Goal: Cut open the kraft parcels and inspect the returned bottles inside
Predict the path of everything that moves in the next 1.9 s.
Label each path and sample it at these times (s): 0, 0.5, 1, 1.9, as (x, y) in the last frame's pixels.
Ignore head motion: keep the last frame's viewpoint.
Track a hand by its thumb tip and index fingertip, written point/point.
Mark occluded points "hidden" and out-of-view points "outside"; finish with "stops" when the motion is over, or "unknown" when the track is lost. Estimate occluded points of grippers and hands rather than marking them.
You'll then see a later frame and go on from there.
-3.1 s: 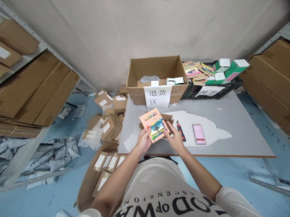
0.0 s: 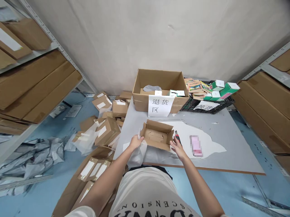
open empty kraft box: (157, 135) (144, 127) (104, 109) (111, 120)
translucent white wrapping sheet: (137, 151) (132, 146) (101, 128) (101, 141)
left hand: (144, 138)/(142, 141) (132, 127)/(131, 129) (89, 110)/(87, 113) (63, 169)/(63, 167)
right hand: (171, 142)/(173, 136) (152, 136)/(157, 127) (114, 116)/(123, 109) (104, 135)/(108, 128)

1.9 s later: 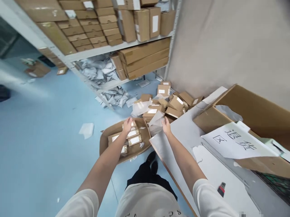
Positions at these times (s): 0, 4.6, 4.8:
left hand: (132, 118)/(131, 117) (183, 154)/(187, 149) (187, 154)/(189, 151)
right hand: (162, 120)/(165, 116) (228, 202)/(225, 185) (228, 205)/(224, 190)

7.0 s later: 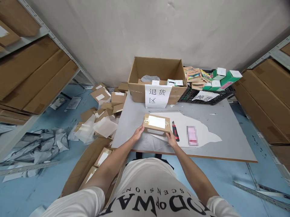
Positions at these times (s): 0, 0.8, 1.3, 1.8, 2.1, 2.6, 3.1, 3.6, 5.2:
left hand: (144, 127)/(146, 123) (146, 126)/(146, 124) (145, 127)/(144, 124) (145, 138)/(144, 131) (145, 134)/(145, 129) (145, 122)/(144, 125) (146, 120)/(144, 125) (145, 137)/(143, 128) (140, 128)/(139, 123)
right hand: (167, 133)/(167, 129) (166, 124)/(167, 130) (168, 126)/(167, 129) unknown

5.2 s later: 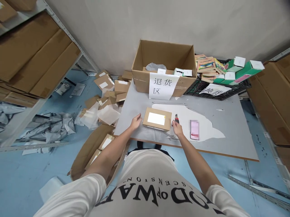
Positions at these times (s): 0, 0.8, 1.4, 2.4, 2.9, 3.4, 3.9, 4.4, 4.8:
left hand: (142, 119)/(141, 114) (146, 119)/(146, 119) (148, 115)/(146, 118) (146, 115)/(145, 116) (145, 117)/(144, 118) (147, 118)/(145, 112) (150, 128)/(152, 121) (151, 130)/(152, 123) (150, 130)/(152, 123)
right hand: (171, 123)/(170, 122) (169, 124)/(169, 124) (169, 118)/(171, 124) (188, 132)/(195, 131) (187, 133)/(193, 133) (181, 126)/(184, 122) (174, 131)/(176, 124) (174, 126)/(178, 120) (176, 127)/(177, 120)

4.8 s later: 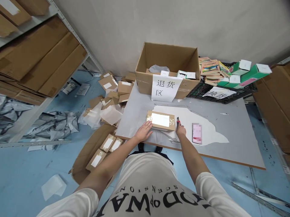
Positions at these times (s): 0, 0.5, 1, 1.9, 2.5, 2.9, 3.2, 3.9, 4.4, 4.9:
red and black utility knife: (179, 124) (181, 110) (155, 118) (153, 117) (156, 117) (162, 119) (168, 119) (183, 123) (188, 125) (192, 132)
right hand: (178, 129)/(179, 123) (182, 114)/(181, 106) (160, 120)/(153, 115) (159, 119)/(151, 117) (162, 119)/(153, 117) (168, 120)/(159, 118) (175, 122)/(167, 120) (191, 126)/(182, 123) (197, 128)/(188, 124) (194, 136)/(190, 128)

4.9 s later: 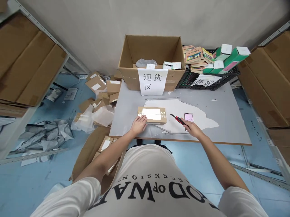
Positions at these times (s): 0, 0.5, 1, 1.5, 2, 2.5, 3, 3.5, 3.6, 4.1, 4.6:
red and black utility knife: (180, 121) (176, 121) (172, 121) (172, 120) (173, 124) (174, 126) (174, 129) (174, 135) (174, 135) (176, 123) (168, 120)
left hand: (147, 124)/(148, 118) (150, 123)/(147, 107) (148, 123)/(146, 106) (148, 125)/(146, 107) (148, 125)/(146, 108) (148, 126)/(146, 108) (147, 126)/(146, 108) (147, 125)/(146, 108) (147, 125)/(146, 108) (148, 119)/(145, 106) (134, 103)/(139, 105)
right hand: (184, 125)/(180, 118) (177, 123)/(177, 117) (173, 122)/(173, 116) (173, 121)/(172, 115) (174, 124)/(172, 119) (174, 127)/(173, 121) (174, 130)/(174, 123) (175, 135)/(174, 129) (176, 136)/(174, 129) (175, 125)/(178, 119) (168, 119)/(169, 119)

